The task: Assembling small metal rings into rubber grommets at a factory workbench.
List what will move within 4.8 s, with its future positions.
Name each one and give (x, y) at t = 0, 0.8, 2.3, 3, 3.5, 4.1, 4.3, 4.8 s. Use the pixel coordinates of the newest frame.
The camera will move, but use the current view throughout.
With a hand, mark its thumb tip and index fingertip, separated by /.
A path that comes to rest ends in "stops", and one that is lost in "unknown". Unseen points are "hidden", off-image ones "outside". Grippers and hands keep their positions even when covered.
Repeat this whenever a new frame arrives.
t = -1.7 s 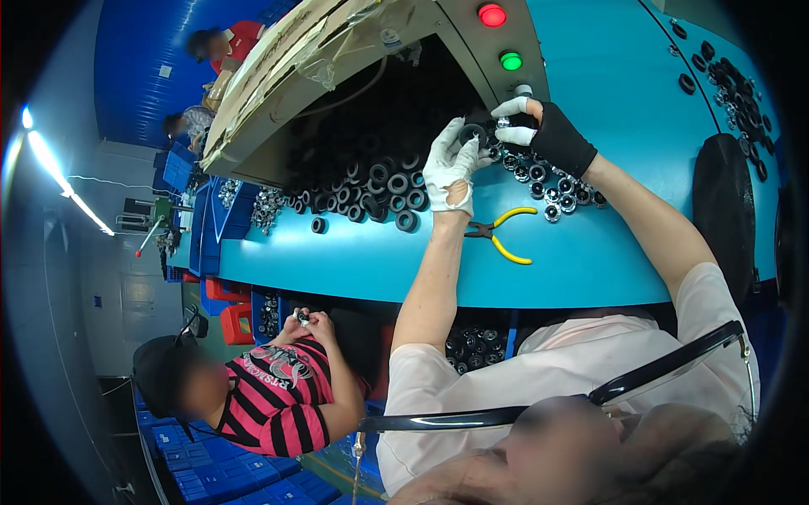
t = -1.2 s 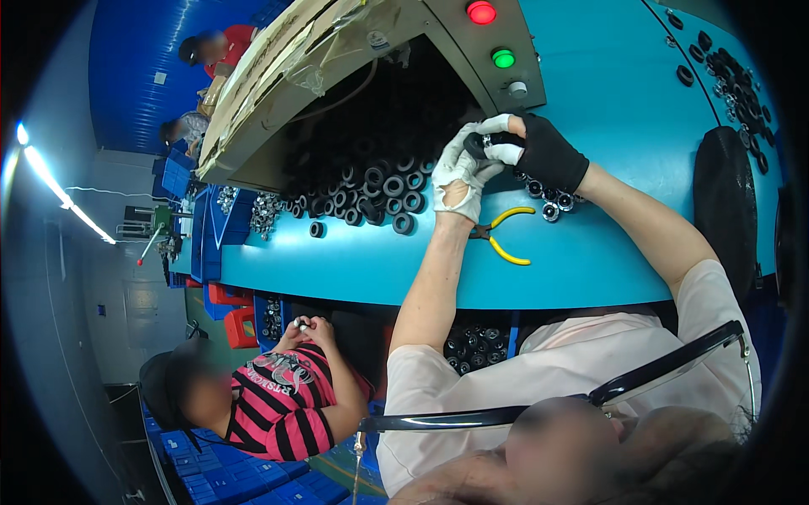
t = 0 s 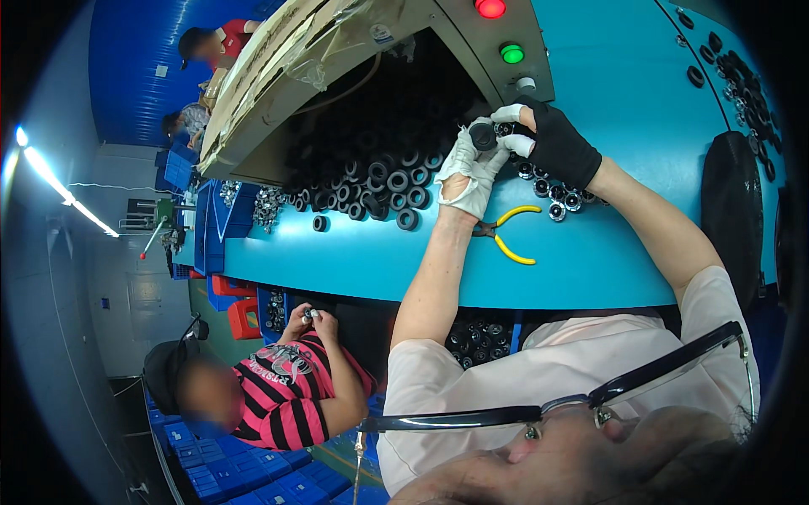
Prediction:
left hand: (462, 133)/(478, 122) (463, 134)/(474, 120) (479, 136)/(492, 127) (462, 133)/(476, 124) (457, 132)/(475, 126) (467, 132)/(501, 134) (450, 131)/(492, 130) (446, 132)/(492, 131)

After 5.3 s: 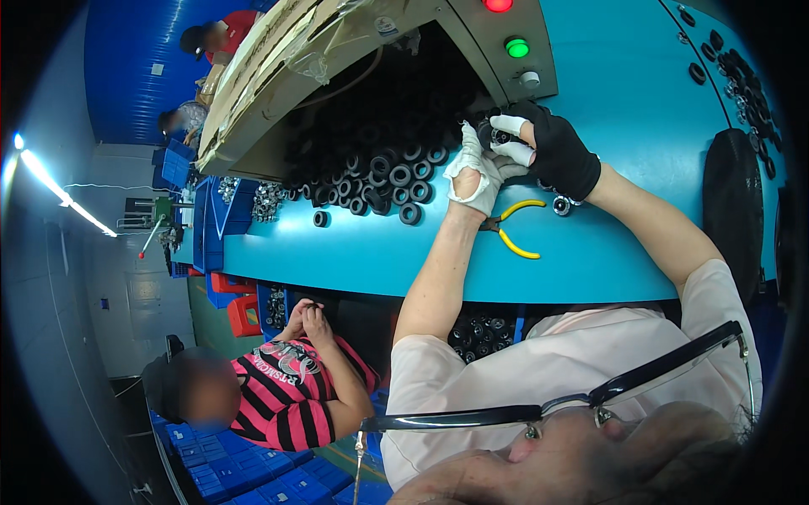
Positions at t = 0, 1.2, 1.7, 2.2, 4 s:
black rubber grommet: (487, 135) (503, 145) (495, 137) (489, 134) (496, 127)
shiny metal ring: (499, 136) (514, 151) hidden hidden (497, 127)
left hand: (460, 125)/(504, 126) (512, 149)/(498, 146) (504, 138)/(494, 137) (488, 133)/(488, 133) (475, 125)/(492, 125)
right hand: (505, 146)/(497, 122) (510, 163)/(516, 146) (503, 156)/(496, 127) (502, 152)/(493, 124) (506, 145)/(493, 112)

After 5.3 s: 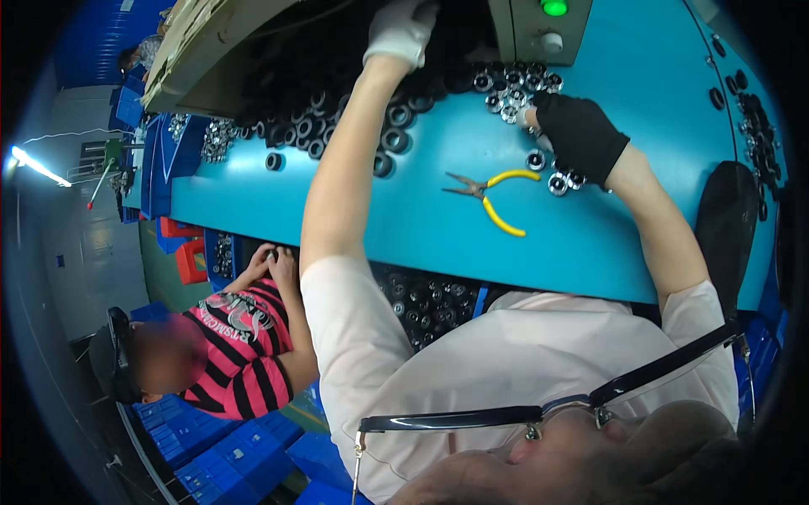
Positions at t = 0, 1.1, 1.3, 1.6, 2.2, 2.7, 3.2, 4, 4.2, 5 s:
black rubber grommet: hidden (481, 71) (492, 79) (495, 85) (484, 79) (486, 79) (487, 81) (494, 91) (496, 93) (503, 84)
shiny metal ring: hidden (527, 69) (522, 76) (516, 79) (510, 81) (516, 76) (509, 82) (507, 99) (504, 99) (508, 90)
left hand: (437, 21)/(432, 8) (470, 60)/(476, 45) (476, 83)/(489, 54) (481, 88)/(490, 59) (468, 71)/(474, 57) (458, 68)/(485, 73) (466, 71)/(489, 72) (511, 106)/(493, 76) (511, 104)/(496, 71) (500, 96)/(495, 75)
right hand: (546, 141)/(533, 123) (525, 87)/(512, 60) (520, 95)/(514, 65) (518, 94)/(512, 66) (511, 96)/(505, 74) (514, 88)/(514, 65) (509, 94)/(508, 71) (507, 111)/(506, 76) (509, 110)/(507, 79) (507, 101)/(502, 67)

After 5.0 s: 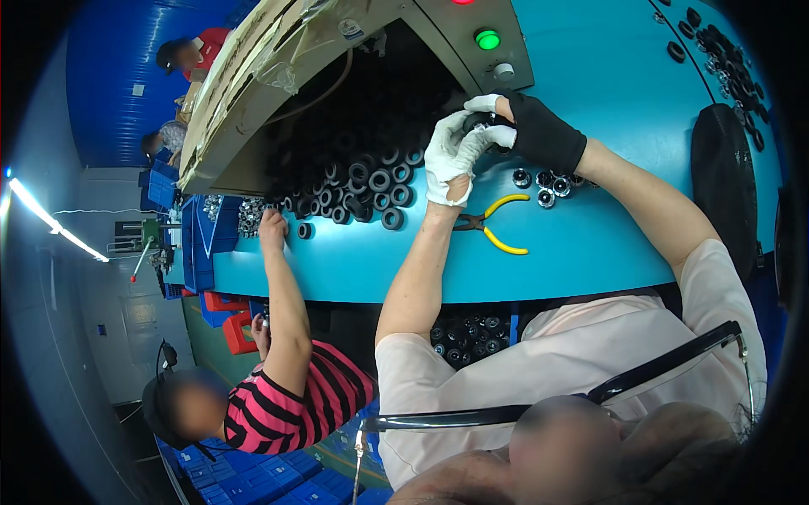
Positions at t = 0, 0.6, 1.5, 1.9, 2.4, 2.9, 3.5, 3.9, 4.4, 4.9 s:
black rubber grommet: (478, 122) (479, 126) (482, 131) (485, 128) (479, 131) (480, 129) (456, 267) hidden hidden hidden
shiny metal ring: (484, 126) hidden hidden hidden (479, 133) (479, 130) (454, 270) hidden hidden hidden
left hand: (478, 133)/(471, 116) (491, 144)/(480, 133) (466, 128)/(474, 127) (475, 131)/(475, 125) (459, 122)/(475, 127) (464, 122)/(468, 122) (446, 260)/(452, 251) (433, 319)/(439, 312) (399, 52)/(391, 45) (380, 47)/(377, 42)
right hand: (485, 136)/(473, 106) (494, 150)/(497, 134) (486, 145)/(482, 129) (491, 141)/(482, 113) (487, 142)/(476, 111) (500, 146)/(483, 114) (562, 120)/(539, 107) (546, 117)/(541, 104) (539, 111)/(535, 106) (534, 115)/(528, 108)

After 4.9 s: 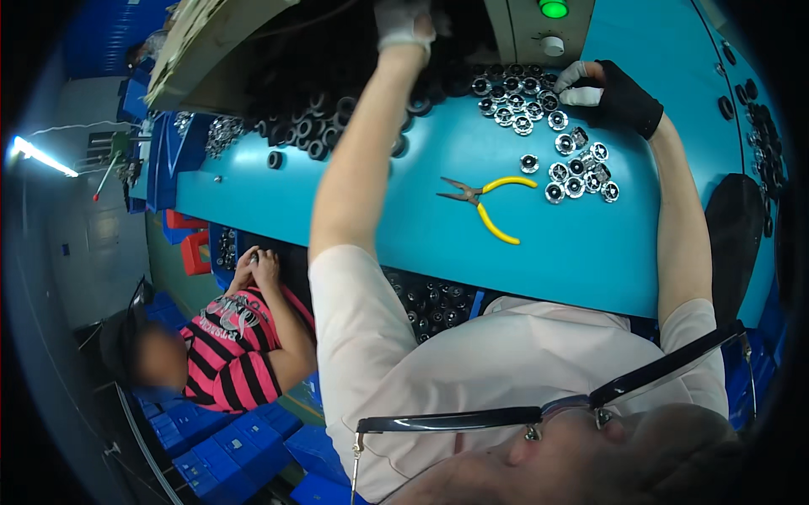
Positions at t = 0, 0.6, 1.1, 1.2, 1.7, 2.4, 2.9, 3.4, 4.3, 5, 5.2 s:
black rubber grommet: hidden (514, 92) (495, 88) (494, 88) (496, 87) (496, 86) (494, 84) (492, 83) hidden hidden hidden
shiny metal ring: (549, 101) (543, 86) (534, 79) (533, 81) (529, 83) (526, 88) (526, 86) (519, 87) hidden (519, 99) (522, 92)
left hand: outside (507, 92)/(503, 63) (479, 77)/(501, 68) (470, 74)/(497, 69) (467, 75)/(498, 73) (504, 108)/(469, 45) (503, 108)/(470, 47) (503, 106)/(480, 57) (508, 91)/(520, 79) (506, 90)/(515, 81) (501, 85)/(506, 75)
right hand: (566, 100)/(561, 90) (542, 103)/(539, 80) (530, 98)/(530, 73) (532, 98)/(529, 72) (531, 101)/(525, 78) (523, 107)/(521, 82) (523, 104)/(520, 78) (517, 104)/(511, 74) (526, 110)/(511, 84) (518, 108)/(506, 81) (527, 105)/(517, 81)

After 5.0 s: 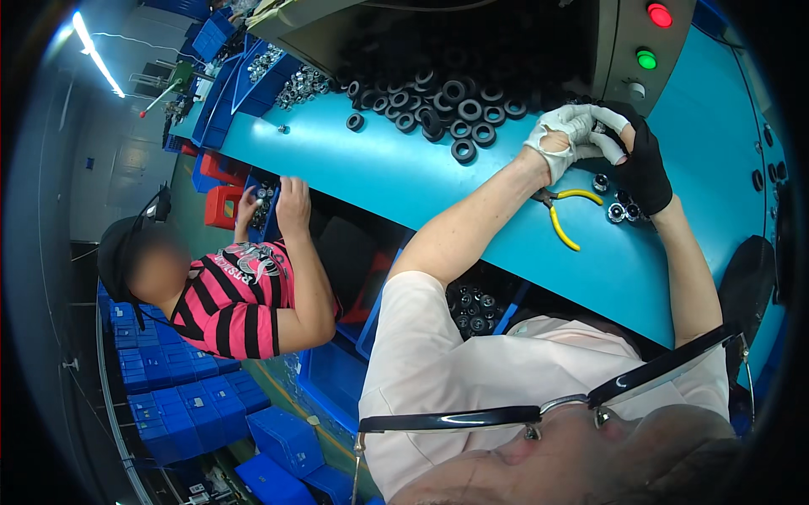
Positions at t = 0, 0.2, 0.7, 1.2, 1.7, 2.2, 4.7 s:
black rubber grommet: hidden hidden hidden (599, 126) (594, 124) (589, 111) hidden
left hand: (592, 117)/(598, 113) (588, 112)/(592, 107) (601, 122)/(598, 113) (604, 142)/(596, 117) (593, 127)/(587, 117) (584, 116)/(587, 109) (537, 65)/(539, 54)
right hand: (599, 134)/(596, 108) (606, 134)/(604, 111) (610, 134)/(606, 113) (596, 142)/(604, 116) (590, 142)/(599, 127) (596, 125)/(593, 116) (632, 144)/(622, 125)

